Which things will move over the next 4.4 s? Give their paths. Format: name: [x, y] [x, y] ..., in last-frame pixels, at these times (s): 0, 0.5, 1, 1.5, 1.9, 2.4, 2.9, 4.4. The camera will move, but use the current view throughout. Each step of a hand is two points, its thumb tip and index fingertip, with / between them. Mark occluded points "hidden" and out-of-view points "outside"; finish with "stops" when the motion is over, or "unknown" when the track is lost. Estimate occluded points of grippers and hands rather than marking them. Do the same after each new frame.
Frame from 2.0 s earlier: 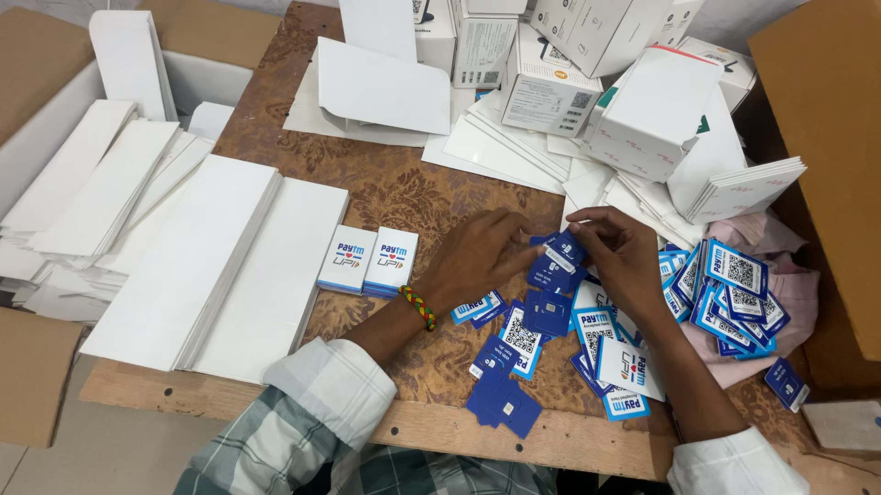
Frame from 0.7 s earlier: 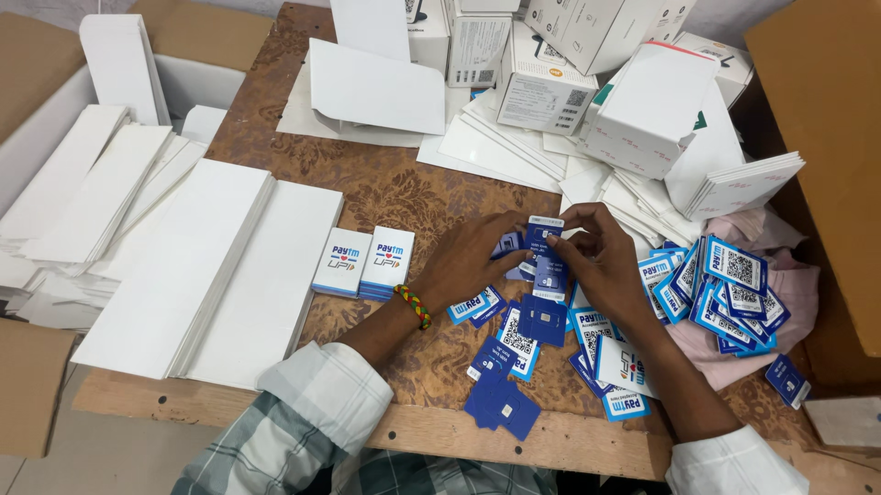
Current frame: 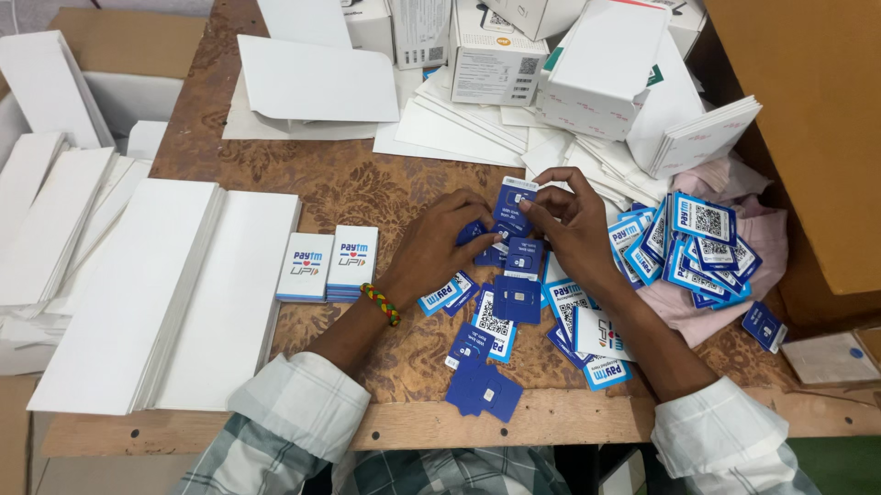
dark blue SIM card with white strip: [515, 203] [515, 202] [730, 103] [709, 166] [694, 211] stops
dark blue SIM card with white strip: [475, 234] [488, 233] [489, 234] [491, 237] [499, 246] [601, 165] hidden hidden
dark blue SIM card: hidden hidden hidden hidden hidden [496, 258] [488, 254] [475, 257]
left hand: [496, 242]/[486, 230] [484, 216]/[469, 227] [486, 220]/[470, 227] [485, 223]/[474, 227] [503, 232]/[487, 226] [508, 225]/[496, 220] [492, 239]/[498, 210] [488, 231]/[492, 210]
right hand: [524, 206]/[534, 185] [524, 207]/[539, 195] [730, 137]/[720, 123] [698, 141]/[676, 127] [519, 238]/[516, 229] [619, 158]/[607, 169] [531, 218]/[527, 199] [521, 234]/[523, 236]

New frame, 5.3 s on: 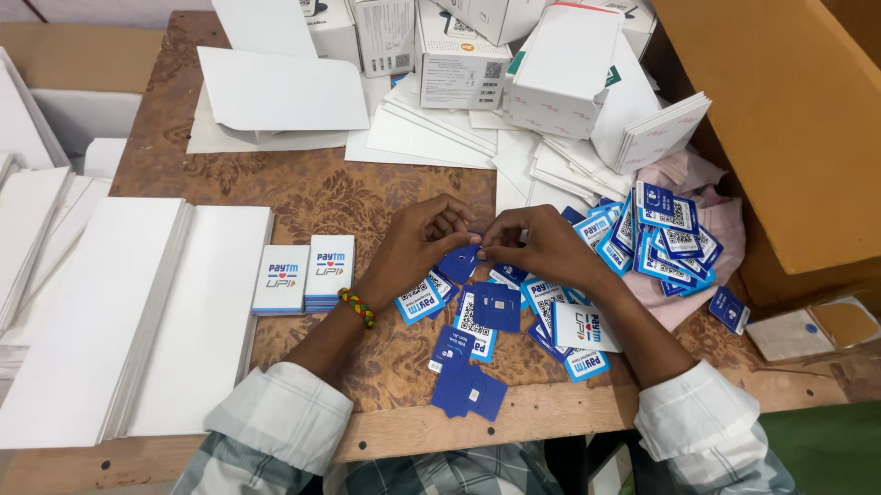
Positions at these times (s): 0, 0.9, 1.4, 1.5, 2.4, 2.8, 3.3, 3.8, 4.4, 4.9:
dark blue SIM card: [458, 263] [859, 2] hidden hidden hidden hidden hidden hidden hidden hidden
bunch of blue chip cards: hidden hidden hidden hidden [471, 242] [464, 254] [488, 267] [532, 206] [500, 222] [474, 220]
small stack of blue chip cards: [497, 307] [497, 307] [497, 307] [497, 307] [497, 307] [497, 307] [497, 307] [508, 315] [465, 226] [467, 244]
Paytm QR code card: hidden hidden hidden hidden hidden hidden [441, 290] [400, 270] [368, 262] [368, 262]
left hand: [476, 238]/[471, 222] [467, 235]/[468, 214] [476, 240]/[478, 222] [472, 241]/[474, 222] [459, 220]/[459, 204] [456, 210]/[451, 189] [452, 214]/[451, 196] [505, 355]/[513, 289] [475, 243]/[472, 214] [469, 229]/[480, 217]
right hand: [486, 255]/[484, 248] [710, 114]/[681, 97] [500, 251]/[493, 249] [502, 242]/[498, 245] [502, 229]/[501, 204] [455, 292]/[447, 243] [475, 279]/[464, 260] [527, 195]/[529, 181] [513, 209]/[513, 197] [489, 221]/[488, 205]

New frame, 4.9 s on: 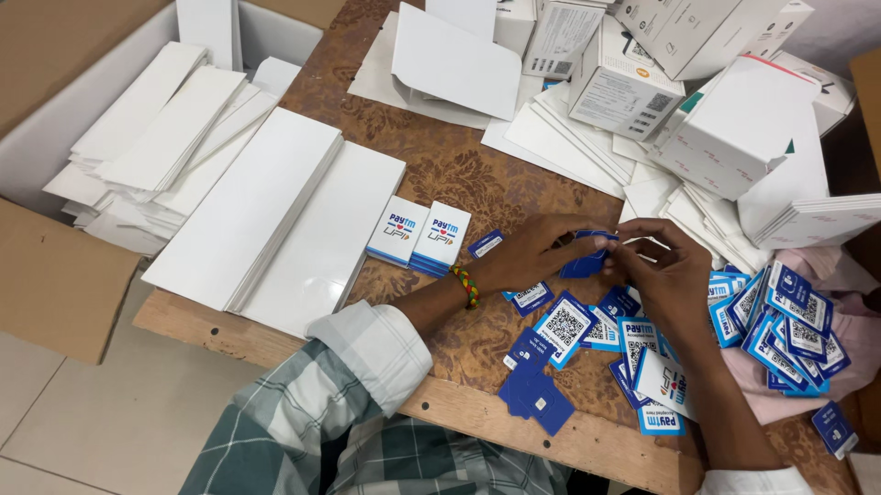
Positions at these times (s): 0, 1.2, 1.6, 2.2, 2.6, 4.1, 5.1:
bunch of blue chip cards: [597, 241] [626, 241] [617, 245] [627, 237] [622, 241] [639, 237] [617, 252]
small stack of blue chip cards: [581, 261] [590, 245] [584, 247] [583, 242] [580, 243] [576, 236] [588, 264]
left hand: [597, 247]/[608, 239] [584, 244]/[603, 225] [583, 244]/[594, 222] [582, 242]/[592, 225] [582, 244]/[592, 226] [582, 235]/[590, 220] [593, 257]/[598, 246]
right hand: [614, 247]/[618, 231] [633, 240]/[637, 225] [634, 243]/[634, 229] [632, 242]/[638, 225] [631, 243]/[628, 226] [647, 243]/[649, 226] [610, 260]/[614, 253]

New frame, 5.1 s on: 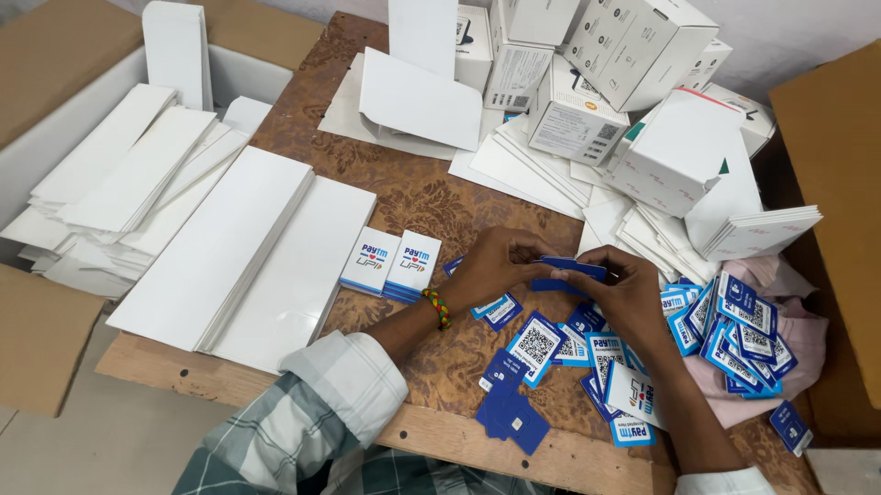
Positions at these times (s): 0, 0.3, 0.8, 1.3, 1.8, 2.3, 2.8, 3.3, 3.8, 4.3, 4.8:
bunch of blue chip cards: [575, 268] [610, 264] [582, 259] [580, 266] [574, 266] [583, 269] [574, 273] [588, 266] [595, 263] [587, 264] [575, 268]
small stack of blue chip cards: [549, 281] [542, 261] [554, 260] [549, 264] [546, 264] [553, 270] [548, 273] [550, 264] [545, 256] [554, 266] [547, 271]
left hand: [554, 274]/[557, 264] [545, 261]/[546, 250] [553, 265]/[556, 252] [552, 268]/[539, 259] [551, 272]/[537, 259] [553, 276]/[556, 250] [552, 278]/[540, 268] [556, 272]/[555, 257] [548, 260]/[541, 248] [550, 272]/[548, 259] [553, 275]/[557, 264]
right hand: [570, 275]/[573, 269] [594, 264]/[597, 254] [583, 268]/[590, 259] [582, 272]/[572, 261] [569, 278]/[566, 274] [578, 279]/[569, 273] [575, 285]/[570, 271] [583, 272]/[577, 262] [592, 269]/[587, 260] [579, 269]/[576, 267] [572, 278]/[567, 268]

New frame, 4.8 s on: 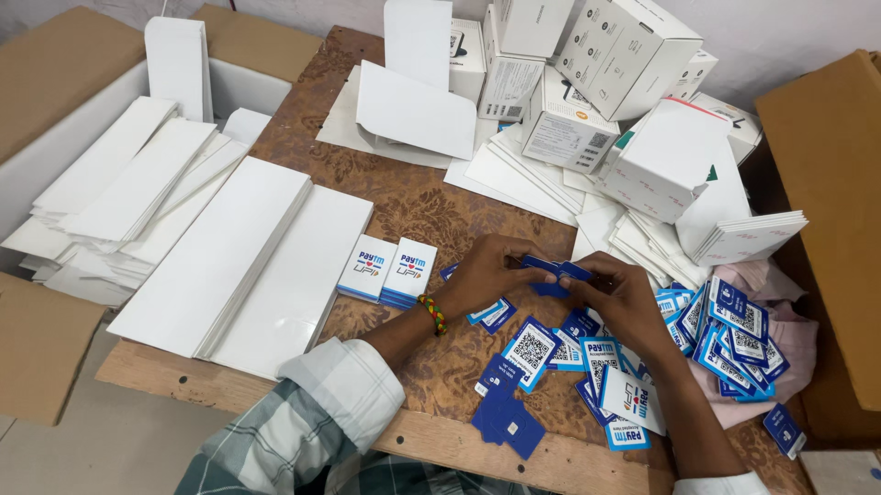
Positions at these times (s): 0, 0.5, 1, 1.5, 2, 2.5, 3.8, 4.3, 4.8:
bunch of blue chip cards: [570, 274] [570, 272] [590, 272] [559, 276] [552, 276] [599, 252] [557, 276] [608, 245] [556, 278]
small stack of blue chip cards: [542, 276] [542, 275] [542, 264] [529, 275] [527, 273] [528, 251] [524, 265] [526, 305] [526, 290]
left hand: [549, 280]/[552, 270] [548, 270]/[553, 255] [545, 268]/[544, 244] [558, 285]/[543, 272] [560, 292]/[540, 269] [547, 265]/[530, 254] [547, 279]/[549, 259] [546, 297]/[552, 257] [544, 275]/[549, 241]
right hand: [568, 283]/[563, 274] [563, 282]/[555, 275] [583, 279]/[577, 270] [552, 287]/[550, 281] [549, 293]/[542, 282] [602, 265]/[600, 259] [563, 282]/[554, 271] [618, 248]/[616, 244] [558, 289]/[553, 272]

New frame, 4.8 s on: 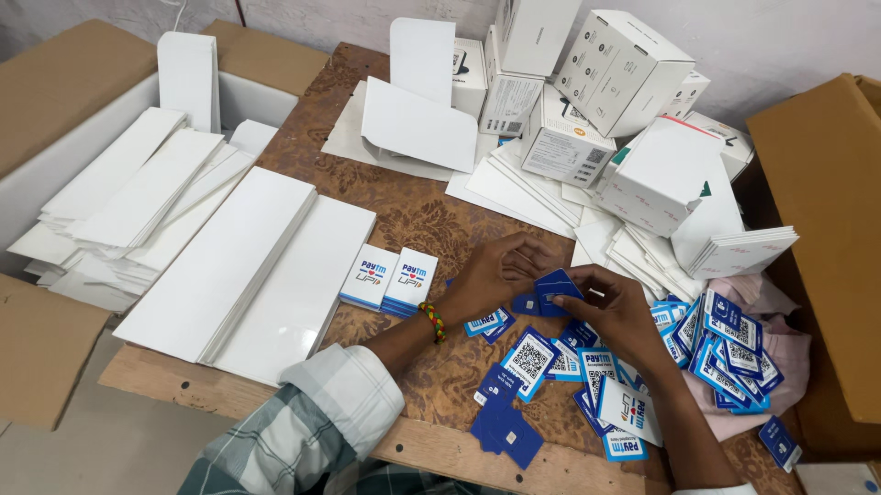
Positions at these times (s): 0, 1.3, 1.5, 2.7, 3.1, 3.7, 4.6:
bunch of blue chip cards: [556, 292] [555, 291] [559, 285] [560, 286] [558, 290] [550, 272] [562, 291]
left hand: [545, 288]/[550, 255] [537, 296]/[554, 265] [541, 295]/[552, 262] [554, 320]/[562, 253] [551, 327]/[561, 253] [548, 302]/[560, 244] [558, 321]/[584, 257]
right hand: [558, 302]/[553, 285] [558, 306]/[551, 268] [562, 300]/[560, 262] [555, 294]/[562, 262] [549, 295]/[563, 261] [557, 283]/[570, 269] [574, 278]/[576, 262]

